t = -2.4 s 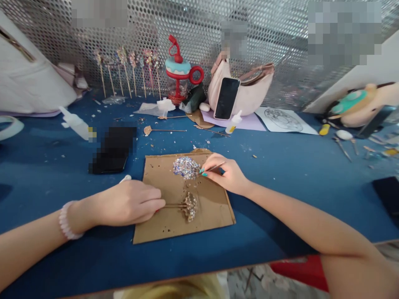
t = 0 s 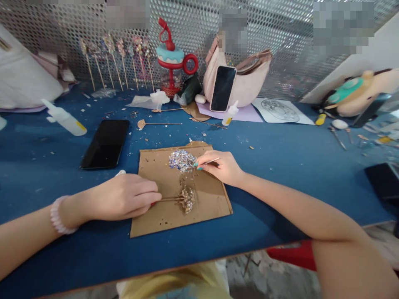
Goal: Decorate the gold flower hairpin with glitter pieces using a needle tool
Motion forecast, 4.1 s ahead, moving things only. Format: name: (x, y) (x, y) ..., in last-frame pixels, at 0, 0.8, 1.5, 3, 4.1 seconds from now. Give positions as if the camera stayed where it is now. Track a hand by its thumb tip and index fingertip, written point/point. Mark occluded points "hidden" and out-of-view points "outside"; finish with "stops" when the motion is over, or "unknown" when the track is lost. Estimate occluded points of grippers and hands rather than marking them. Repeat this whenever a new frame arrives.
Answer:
thin metal needle tool: (206, 162) (207, 161) (207, 162) (213, 180) (213, 180)
left hand: (151, 199)/(158, 199) (152, 199)/(157, 199) (151, 199)/(158, 199) (148, 190)/(158, 194) (145, 193)/(163, 196)
right hand: (198, 164)/(196, 169) (198, 163)/(196, 166) (199, 165)/(197, 168) (205, 185)/(207, 187) (204, 186)/(206, 189)

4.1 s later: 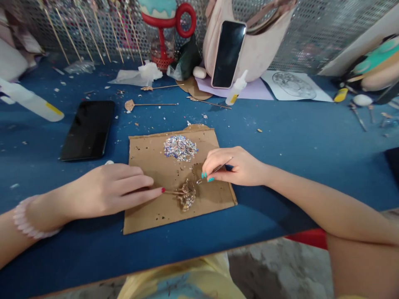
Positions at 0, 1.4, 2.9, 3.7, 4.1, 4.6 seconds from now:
thin metal needle tool: (216, 169) (216, 171) (216, 176) (216, 189) stops
left hand: (137, 186)/(159, 188) (137, 209)/(155, 205) (141, 225)/(159, 213) stops
right hand: (205, 177)/(207, 179) (205, 179)/(206, 180) (201, 184)/(202, 187) (197, 195)/(197, 200) stops

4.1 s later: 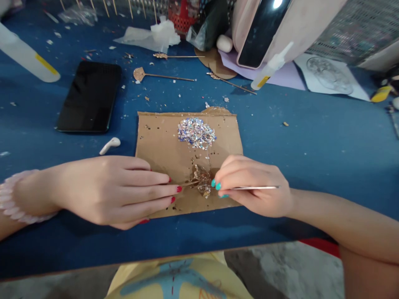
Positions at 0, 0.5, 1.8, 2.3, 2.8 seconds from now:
thin metal needle tool: (243, 188) (243, 189) (246, 169) (251, 152) (246, 151)
white wireless earbud: (110, 145) (110, 145) hidden hidden (134, 170)
right hand: (217, 190)/(218, 196) (217, 191)/(217, 198) (227, 172)/(227, 175) (230, 154)/(229, 156) (227, 152)/(226, 156)

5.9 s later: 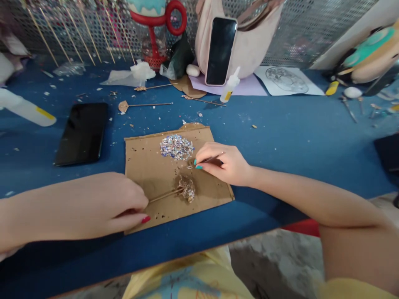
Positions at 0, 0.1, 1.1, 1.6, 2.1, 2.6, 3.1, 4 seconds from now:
left hand: (142, 213)/(122, 220) (145, 205)/(124, 215) (152, 205)/(122, 210) stops

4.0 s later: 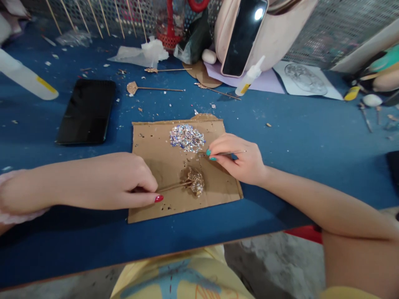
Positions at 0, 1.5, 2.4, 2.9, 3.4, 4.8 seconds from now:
right hand: (211, 154)/(208, 159) (209, 155)/(208, 160) (213, 146)/(211, 150) (213, 147)/(211, 151) (211, 145)/(208, 151) (208, 150)/(205, 153)

